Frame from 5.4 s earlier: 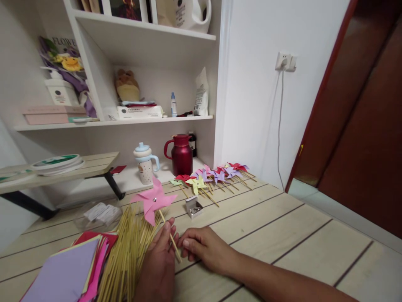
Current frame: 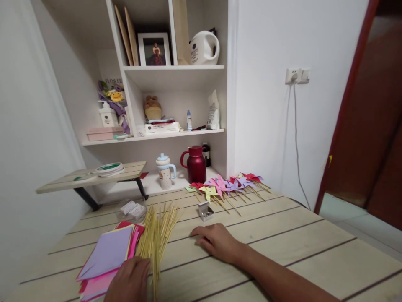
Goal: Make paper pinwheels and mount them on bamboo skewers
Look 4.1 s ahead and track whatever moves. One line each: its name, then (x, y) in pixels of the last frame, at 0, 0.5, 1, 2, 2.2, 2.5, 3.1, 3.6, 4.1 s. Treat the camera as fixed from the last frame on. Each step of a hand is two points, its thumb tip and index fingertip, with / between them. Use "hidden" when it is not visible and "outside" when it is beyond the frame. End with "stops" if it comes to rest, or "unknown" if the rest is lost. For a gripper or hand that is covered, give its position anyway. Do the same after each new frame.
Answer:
lavender paper square with diagonal slits: (108, 252) (108, 252) (108, 252) (108, 252) (108, 252) (108, 252) (108, 252) (115, 250) (107, 228)
right hand: (199, 242)/(191, 236) (176, 259)/(165, 246) (173, 254)/(162, 241) (172, 257)/(162, 252) (172, 257)/(163, 254) (171, 258)/(164, 257) (175, 247)/(162, 234) (185, 260)/(177, 261) (189, 241)/(182, 237)

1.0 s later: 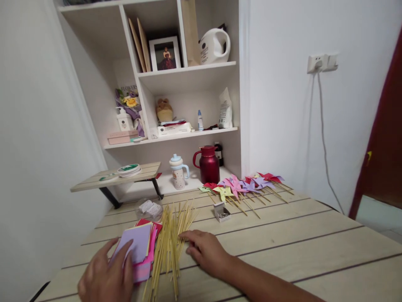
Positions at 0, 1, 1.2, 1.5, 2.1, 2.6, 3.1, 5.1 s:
lavender paper square with diagonal slits: (133, 244) (133, 244) (133, 244) (133, 244) (133, 244) (138, 245) (131, 224) (223, 217)
right hand: (191, 252)/(179, 239) (190, 255)/(180, 250) (190, 255)/(181, 252) (189, 256)/(182, 254) (194, 245)/(181, 232) (203, 259)/(196, 259) (206, 241)/(199, 237) (225, 210)/(224, 199)

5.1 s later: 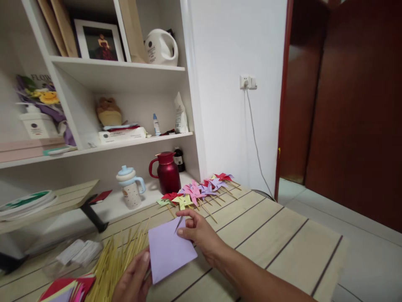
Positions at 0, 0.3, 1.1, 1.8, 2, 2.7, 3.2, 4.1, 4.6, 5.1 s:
lavender paper square with diagonal slits: (171, 248) (172, 251) (166, 263) (158, 263) (145, 260) (149, 256) (151, 253) (152, 252) stops
left hand: (153, 257)/(151, 252) (147, 247)/(162, 238) (163, 259)/(164, 260) (156, 260)/(155, 254) (141, 255)/(147, 248) (147, 257)/(146, 241) (145, 256)/(144, 239) (153, 257)/(151, 238) (156, 256)/(149, 234) (160, 256)/(156, 237)
right hand: (177, 233)/(178, 216) (176, 236)/(177, 217) (172, 245)/(170, 226) (175, 236)/(170, 229) (164, 272)/(158, 246) (167, 273)/(153, 261) (169, 266)/(153, 266) (167, 262)/(157, 262) (166, 257)/(164, 263) (167, 254)/(169, 263)

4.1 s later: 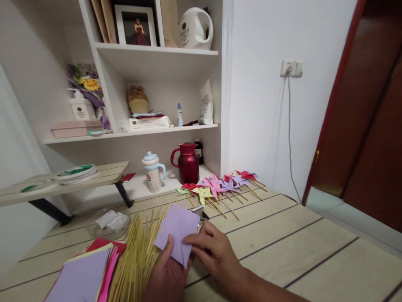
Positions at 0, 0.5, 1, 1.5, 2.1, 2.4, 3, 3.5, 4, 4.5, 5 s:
lavender paper square with diagonal slits: (177, 232) (179, 232) (179, 232) (181, 230) (182, 231) (184, 230) (184, 234) (180, 230) (185, 228) (185, 230) (182, 235)
left hand: (178, 237)/(175, 220) (181, 237)/(173, 216) (184, 238)/(179, 219) (185, 237)/(183, 223) (185, 238)/(186, 228) (185, 239)/(185, 228) (184, 238)/(187, 232) (183, 238)/(185, 232) (184, 237)/(186, 231) (187, 237)/(188, 231) (185, 236)/(190, 233)
right hand: (192, 245)/(183, 242) (191, 240)/(189, 245) (191, 238)/(193, 246) (192, 236)/(193, 245) (193, 237)/(194, 246) (193, 237)/(194, 245) (192, 238)/(196, 245) (191, 238)/(194, 240) (192, 237)/(194, 243) (193, 236)/(197, 243) (193, 238)/(197, 246)

